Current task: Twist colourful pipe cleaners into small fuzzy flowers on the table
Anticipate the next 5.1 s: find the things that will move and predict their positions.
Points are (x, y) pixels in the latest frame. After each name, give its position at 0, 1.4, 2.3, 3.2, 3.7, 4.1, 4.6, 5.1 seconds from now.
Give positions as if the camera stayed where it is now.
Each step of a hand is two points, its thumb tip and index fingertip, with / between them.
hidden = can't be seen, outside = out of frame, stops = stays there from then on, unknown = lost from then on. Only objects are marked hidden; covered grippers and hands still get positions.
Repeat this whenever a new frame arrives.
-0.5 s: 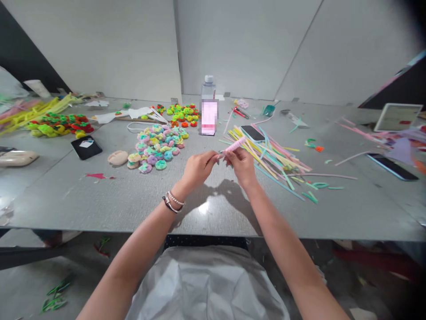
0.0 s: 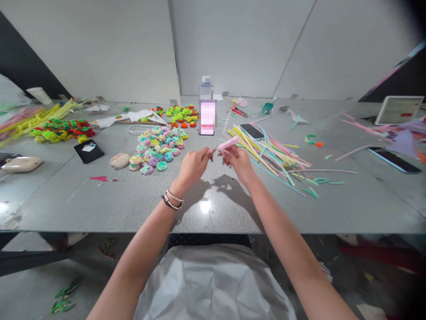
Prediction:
pink coiled pipe cleaner: (228, 144) (226, 160) (198, 156) stops
translucent white stick: (217, 149) (195, 150) (195, 141) (206, 147) (207, 146) (204, 144) (207, 150) (209, 152)
cream pipe cleaner: hidden hidden hidden (252, 130) (270, 106) (242, 126) (262, 130) (252, 137)
left hand: (214, 151)/(211, 162) (184, 142)/(181, 154) (192, 145)/(185, 152) (203, 154)/(202, 150) (206, 153)/(205, 152) (204, 152)/(207, 142) (207, 156)/(209, 147) (209, 158)/(212, 149)
right hand: (223, 149)/(222, 149) (215, 159)/(217, 159) (238, 155)/(240, 144) (253, 151)/(255, 141) (250, 145)/(252, 129) (243, 150)/(237, 133) (246, 153)/(255, 131) (242, 152)/(248, 133)

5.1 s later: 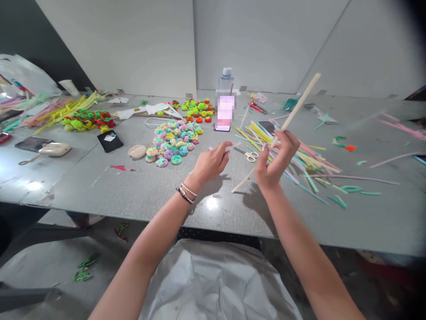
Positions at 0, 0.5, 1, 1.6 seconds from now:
translucent white stick: (228, 148) (224, 166) (186, 177) (186, 177)
cream pipe cleaner: (280, 134) (228, 154) (231, 153) (235, 150)
left hand: (227, 154)/(230, 145) (224, 171)/(225, 164) (224, 170)/(225, 164) (223, 160)/(225, 156)
right hand: (265, 150)/(274, 130) (238, 161)/(230, 161) (236, 159)/(236, 153) (238, 155)/(236, 156)

